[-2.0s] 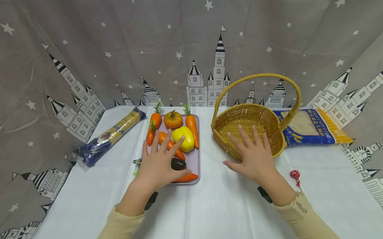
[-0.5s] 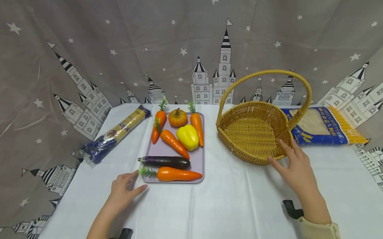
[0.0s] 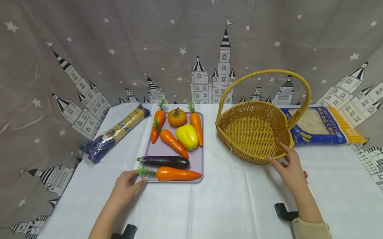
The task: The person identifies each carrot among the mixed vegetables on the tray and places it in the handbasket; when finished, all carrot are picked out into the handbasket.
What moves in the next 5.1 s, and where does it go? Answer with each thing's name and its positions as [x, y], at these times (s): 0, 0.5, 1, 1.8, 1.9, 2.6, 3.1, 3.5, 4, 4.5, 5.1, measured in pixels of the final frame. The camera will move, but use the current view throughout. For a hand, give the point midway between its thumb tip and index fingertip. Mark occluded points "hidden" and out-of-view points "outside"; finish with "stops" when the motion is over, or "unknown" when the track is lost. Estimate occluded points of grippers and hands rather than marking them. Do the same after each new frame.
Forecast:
orange carrot with green top: [175, 174] [175, 174] [175, 174] [175, 174] [175, 174] [175, 174] [175, 174] [175, 174] [175, 174] [175, 174] [172, 181]
right hand: [267, 148] [267, 149] [267, 149] [267, 156] [268, 157] [271, 154] [279, 146] [241, 151] [201, 159] [185, 170] [181, 186]

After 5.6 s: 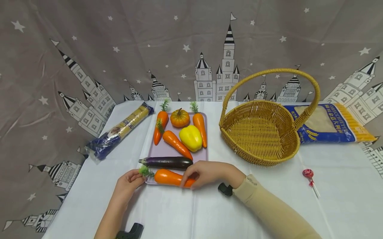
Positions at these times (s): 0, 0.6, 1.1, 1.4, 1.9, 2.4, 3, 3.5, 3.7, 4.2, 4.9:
orange carrot with green top: [173, 179] [175, 173] [208, 151] [240, 141] [268, 131] [267, 131] [263, 137] [261, 137] stops
right hand: [180, 187] [183, 184] [211, 170] [239, 162] [258, 145] [255, 142] [251, 147] [251, 146] [253, 142] [231, 129] [194, 128]

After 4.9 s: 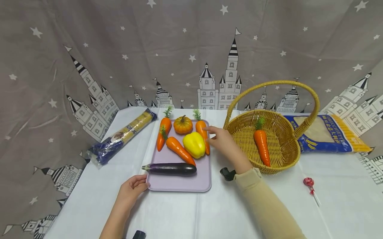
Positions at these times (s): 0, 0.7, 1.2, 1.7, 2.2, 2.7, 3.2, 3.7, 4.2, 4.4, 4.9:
orange carrot with green top: [202, 133] [202, 132] [200, 133] [200, 133] [200, 130] [200, 125] [216, 127] [255, 134] [273, 137] [275, 138] [277, 140]
right hand: [197, 134] [193, 133] [189, 136] [190, 136] [190, 134] [189, 128] [204, 132] [242, 140] [259, 140] [260, 140] [263, 143]

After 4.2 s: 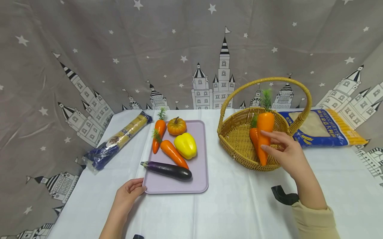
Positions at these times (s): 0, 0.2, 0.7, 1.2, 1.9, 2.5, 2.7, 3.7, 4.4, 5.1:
orange carrot with green top: [264, 135] [266, 136] [269, 138] [269, 139] [267, 141] [266, 143] stops
right hand: [254, 138] [255, 138] [259, 140] [258, 143] [258, 143] [258, 142] [257, 140] [236, 131] [195, 141] [175, 153]

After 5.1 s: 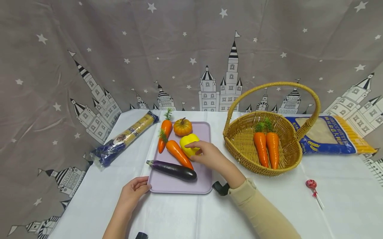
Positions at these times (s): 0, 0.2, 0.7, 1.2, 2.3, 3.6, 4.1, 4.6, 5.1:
orange carrot with green top: [179, 154] [179, 154] [178, 152] [178, 152] [176, 153] [181, 141] [193, 136] [213, 131] [236, 130]
right hand: [181, 153] [179, 153] [173, 159] [171, 161] [169, 161] [172, 149] [183, 145] [202, 141] [225, 140]

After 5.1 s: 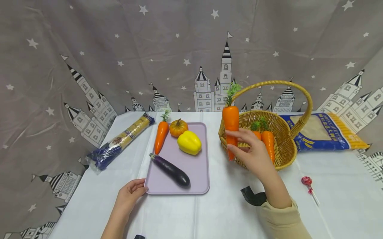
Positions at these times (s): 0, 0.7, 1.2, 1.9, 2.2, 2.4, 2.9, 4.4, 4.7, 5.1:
orange carrot with green top: [231, 129] [251, 133] [251, 135] [247, 140] [246, 143] stops
right hand: [219, 139] [238, 140] [239, 139] [236, 144] [235, 147] [235, 148] [235, 148] [239, 142] [239, 139] [237, 136]

